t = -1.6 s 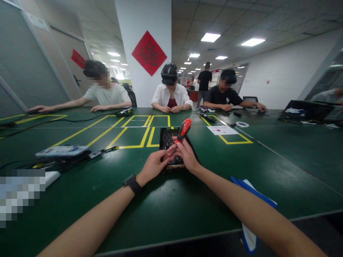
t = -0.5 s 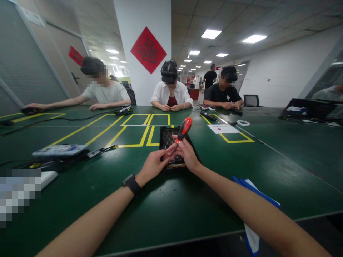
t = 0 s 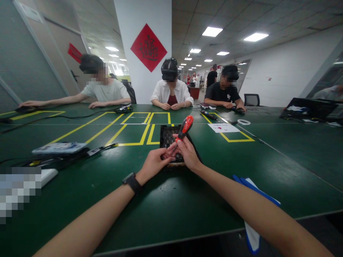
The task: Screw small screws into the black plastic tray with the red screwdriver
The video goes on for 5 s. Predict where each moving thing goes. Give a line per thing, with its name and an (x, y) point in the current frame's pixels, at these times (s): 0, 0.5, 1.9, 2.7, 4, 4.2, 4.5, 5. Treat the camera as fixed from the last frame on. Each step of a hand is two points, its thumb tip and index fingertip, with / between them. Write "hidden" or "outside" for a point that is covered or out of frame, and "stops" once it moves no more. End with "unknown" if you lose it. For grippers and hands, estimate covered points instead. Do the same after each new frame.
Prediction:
red and black screwdriver: (181, 134) (182, 135) (183, 134) (176, 128) (182, 123) (183, 126) (180, 126) (191, 130)
left hand: (175, 158)/(170, 159) (174, 157)/(172, 155) (173, 156)/(173, 156) (172, 154)/(172, 153) (160, 148)/(162, 146) (161, 150)/(162, 147) (161, 150)/(162, 148) (167, 150)/(166, 146)
right hand: (179, 141)/(174, 136) (181, 139)/(177, 136) (182, 139)/(178, 135) (175, 132)/(169, 134) (178, 123)/(178, 126) (177, 125)/(178, 128) (175, 128)/(176, 129) (187, 128)/(186, 131)

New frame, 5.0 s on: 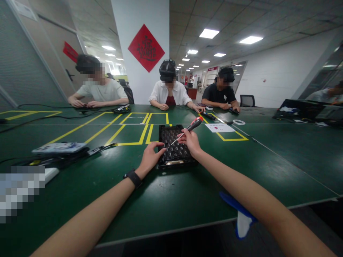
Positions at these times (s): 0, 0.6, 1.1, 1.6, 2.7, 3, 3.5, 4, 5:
red and black screwdriver: (188, 130) (194, 135) (193, 136) (192, 136) (194, 137) (194, 137) (193, 137) (196, 136) (196, 137)
left hand: (165, 148)/(164, 145) (171, 154)/(171, 149) (171, 154)/(171, 150) (171, 155)/(172, 151) (174, 155)/(178, 157) (174, 155)/(179, 158) (174, 155)/(179, 158) (174, 156)/(180, 158) (164, 152)/(168, 146)
right hand: (184, 128)/(183, 131) (190, 134)/(187, 135) (190, 136)/(186, 136) (188, 138)/(184, 137) (191, 139)/(188, 138) (191, 139)/(187, 139) (191, 139)/(187, 139) (194, 138)/(190, 138) (194, 138)/(190, 137)

